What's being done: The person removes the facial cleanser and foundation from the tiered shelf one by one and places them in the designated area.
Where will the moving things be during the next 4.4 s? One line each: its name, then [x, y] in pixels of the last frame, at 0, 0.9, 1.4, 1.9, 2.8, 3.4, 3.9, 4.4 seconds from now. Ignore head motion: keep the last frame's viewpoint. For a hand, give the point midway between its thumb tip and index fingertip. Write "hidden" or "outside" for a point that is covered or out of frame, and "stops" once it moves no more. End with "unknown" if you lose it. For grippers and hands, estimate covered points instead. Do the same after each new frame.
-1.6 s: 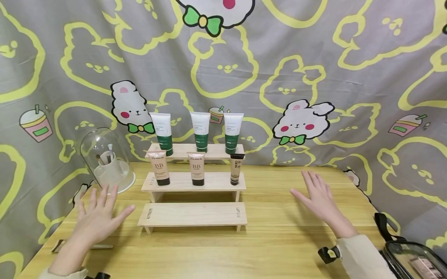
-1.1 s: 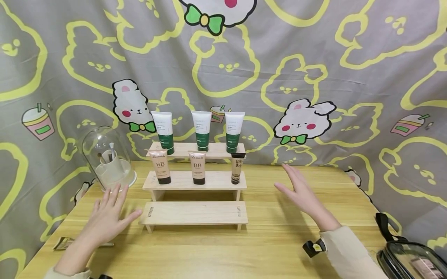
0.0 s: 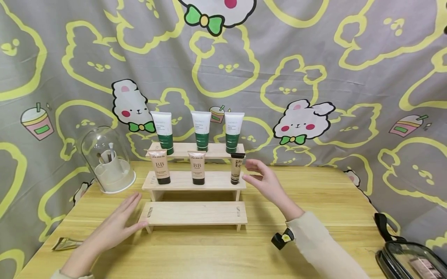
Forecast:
slim beige and black foundation tube: [236, 168] [237, 168] [236, 168] [242, 168] [268, 175] [268, 181] [269, 185] [270, 186]
right hand: [245, 170] [238, 170] [238, 171] [244, 171] [270, 177] [269, 182] [270, 185] [271, 186]

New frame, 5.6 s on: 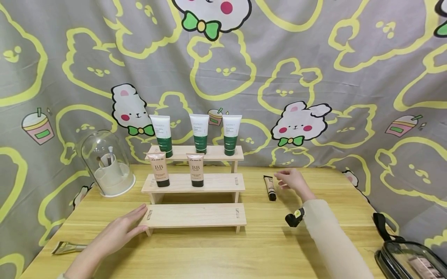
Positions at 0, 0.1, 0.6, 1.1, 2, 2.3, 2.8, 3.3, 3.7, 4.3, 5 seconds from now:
pink BB cream tube: [196, 170] [196, 170] [196, 170] [196, 170] [197, 171] [196, 171] [199, 171] [215, 171] [242, 168] [283, 172] [295, 180]
right hand: [277, 174] [276, 170] [258, 158] [223, 168] [199, 172] [198, 171] [200, 171] [218, 171] [246, 168] [286, 172] [299, 179]

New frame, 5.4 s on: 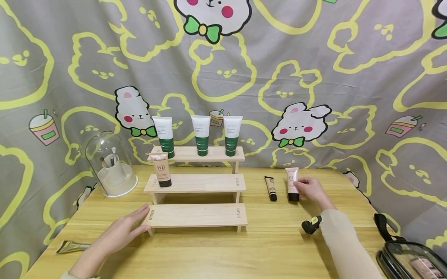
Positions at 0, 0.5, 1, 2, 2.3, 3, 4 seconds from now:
right hand: [296, 183] [294, 186] [294, 186] [301, 181] [299, 169] [255, 159] [184, 172]

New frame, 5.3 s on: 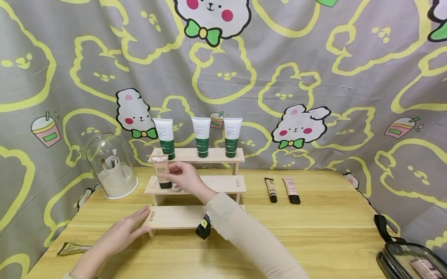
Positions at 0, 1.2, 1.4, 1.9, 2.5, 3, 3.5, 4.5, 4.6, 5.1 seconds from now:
pink BB cream tube: [162, 171] [178, 165] [183, 162] [206, 161] [258, 157] [294, 164] [311, 173] [316, 190] stops
right hand: [164, 174] [179, 167] [185, 166] [209, 164] [261, 162] [297, 167] [314, 177] [322, 191] stops

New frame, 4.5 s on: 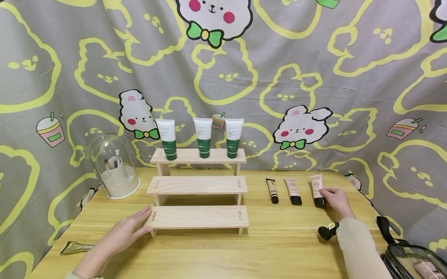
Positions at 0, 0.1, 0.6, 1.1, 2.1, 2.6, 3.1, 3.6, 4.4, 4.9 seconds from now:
white and green facial cleanser tube: [233, 138] [233, 138] [233, 138] [233, 138] [233, 138] [233, 138] [233, 138] [234, 138] [238, 140] [256, 151]
right hand: [323, 192] [324, 192] [324, 192] [325, 192] [298, 153] [262, 138] [243, 125] [240, 122] [247, 125] [267, 136]

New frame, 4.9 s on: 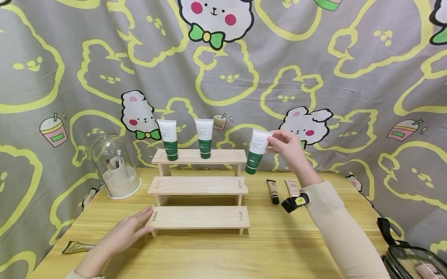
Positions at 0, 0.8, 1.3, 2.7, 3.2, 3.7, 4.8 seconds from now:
white and green facial cleanser tube: [256, 152] [272, 197] [278, 221] [283, 234] stops
right hand: [268, 137] [280, 180] [283, 203] [285, 216] [285, 215] [288, 212] [253, 155]

